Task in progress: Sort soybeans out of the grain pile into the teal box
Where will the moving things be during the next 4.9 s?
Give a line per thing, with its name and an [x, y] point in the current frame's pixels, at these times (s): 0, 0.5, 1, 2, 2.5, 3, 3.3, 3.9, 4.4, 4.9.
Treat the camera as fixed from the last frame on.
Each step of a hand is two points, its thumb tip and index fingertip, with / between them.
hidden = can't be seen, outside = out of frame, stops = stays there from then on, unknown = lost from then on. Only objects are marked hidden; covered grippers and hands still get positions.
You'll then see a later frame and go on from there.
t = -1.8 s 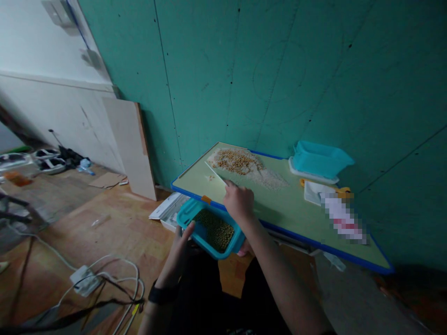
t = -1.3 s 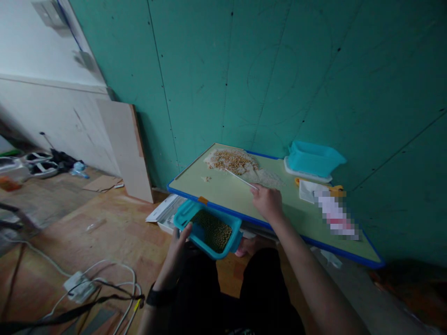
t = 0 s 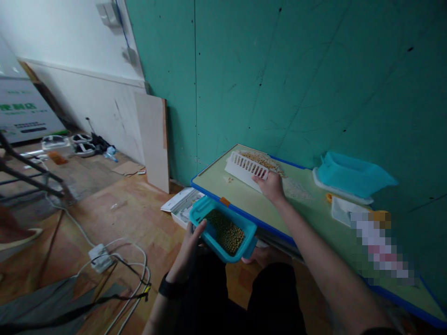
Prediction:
white slotted plastic scraper: [246, 170] [242, 171] [241, 170] [235, 176] [238, 187] [218, 186] [207, 177] [243, 183] [272, 197] [304, 192]
right hand: [253, 177]/[253, 176] [248, 176]/[249, 173] [246, 175]/[248, 172] [239, 181]/[242, 176] [242, 193]/[246, 191] [231, 201]/[223, 192] [208, 191]/[205, 181] [244, 195]/[240, 194] [290, 214]/[275, 200] [312, 199]/[312, 198]

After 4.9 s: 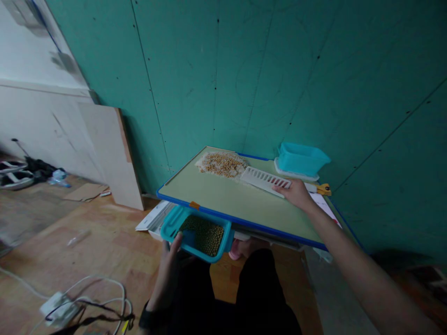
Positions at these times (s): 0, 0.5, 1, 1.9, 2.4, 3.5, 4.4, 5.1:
white slotted plastic scraper: [265, 181] [263, 181] [260, 172] [260, 170] [256, 172] [234, 166] [227, 167] [225, 167]
right hand: [271, 186]/[272, 186] [271, 186]/[270, 179] [266, 175]/[265, 168] [262, 172]/[265, 168] [258, 176]/[264, 172] [236, 170]/[239, 169] [230, 169]/[234, 169] [228, 173]/[233, 172]

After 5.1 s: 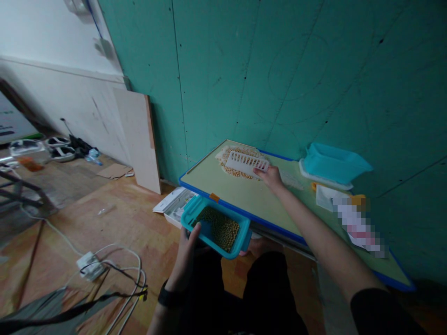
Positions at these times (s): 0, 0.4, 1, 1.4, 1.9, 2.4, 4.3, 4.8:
teal plastic box with soybeans: [217, 227] [216, 227] [223, 235] [235, 242] [235, 242] [233, 241] [219, 234] [218, 231]
white slotted plastic scraper: [247, 163] [248, 170] [283, 173] [305, 195] [306, 188] [281, 220] [241, 177] [252, 197]
left hand: [199, 220]/[194, 217] [200, 220]/[195, 218] [210, 228]/[201, 223] [221, 233]/[210, 226] [220, 233]/[210, 224] [216, 231]/[208, 225] [202, 226]/[203, 221] [201, 222]/[196, 217]
right hand: [249, 169]/[254, 169] [251, 174]/[256, 176] [287, 177]/[290, 178] [313, 202]/[311, 204] [313, 196]/[312, 197] [291, 226]/[285, 225] [246, 184]/[250, 184] [257, 202]/[259, 204]

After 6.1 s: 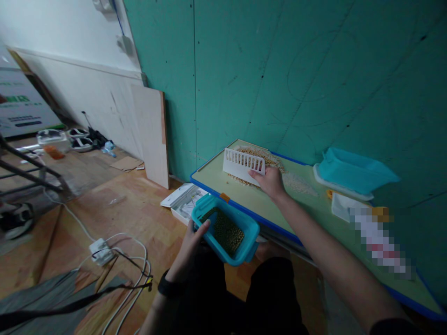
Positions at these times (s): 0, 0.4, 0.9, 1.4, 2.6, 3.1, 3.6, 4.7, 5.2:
teal plastic box with soybeans: [226, 230] [226, 230] [225, 230] [225, 230] [210, 221] [215, 221] [225, 228] [249, 241] [249, 241]
white slotted plastic scraper: [244, 166] [245, 165] [245, 166] [243, 168] [234, 169] [235, 181] [266, 173] [292, 183] [290, 185]
left hand: [208, 218]/[204, 215] [209, 218]/[204, 215] [208, 218]/[205, 215] [208, 218]/[205, 216] [192, 209]/[193, 207] [195, 208]/[197, 205] [207, 213]/[207, 211] [237, 230]/[225, 223] [238, 231]/[224, 221]
right hand: [247, 172]/[250, 172] [248, 172]/[252, 174] [249, 172]/[252, 174] [246, 174]/[249, 175] [235, 172]/[240, 172] [239, 186]/[241, 188] [269, 176]/[273, 175] [297, 188]/[300, 186] [295, 190]/[298, 189]

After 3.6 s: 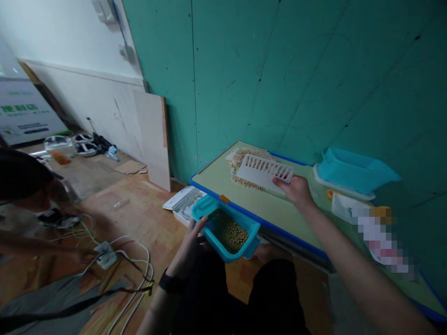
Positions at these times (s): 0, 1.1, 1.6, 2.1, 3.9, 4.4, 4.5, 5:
teal plastic box with soybeans: [226, 230] [249, 242] [250, 242] [251, 243] hidden [246, 239] stops
white slotted plastic scraper: [265, 174] [291, 184] [289, 186] [287, 187] [282, 192] [284, 203] [285, 210] [295, 190]
left hand: [207, 215]/[208, 213] [238, 232]/[226, 225] stops
right hand: [267, 177]/[272, 177] [296, 189]/[299, 187] [294, 190]/[297, 189] [294, 193]/[293, 189] [292, 199]/[288, 193] [292, 211]/[291, 211] [293, 217]/[293, 220] [300, 195]/[302, 197]

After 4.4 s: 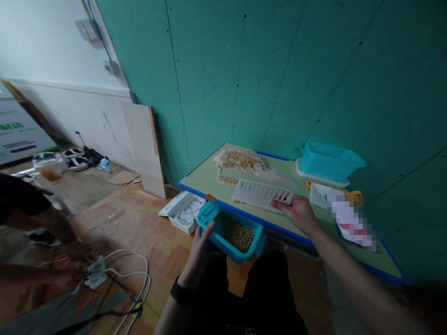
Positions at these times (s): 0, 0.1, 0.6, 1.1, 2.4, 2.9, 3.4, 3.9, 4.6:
white slotted plastic scraper: [262, 195] [263, 201] [273, 183] [265, 182] [260, 183] [260, 183] [258, 186] [258, 187] [259, 189]
right hand: [268, 201]/[270, 202] [268, 207]/[271, 210] [277, 187]/[281, 188] [269, 186]/[272, 186] [264, 187]/[267, 185] [263, 188]/[266, 186] [262, 190]/[265, 188] [262, 192]/[265, 190] [265, 193]/[267, 192]

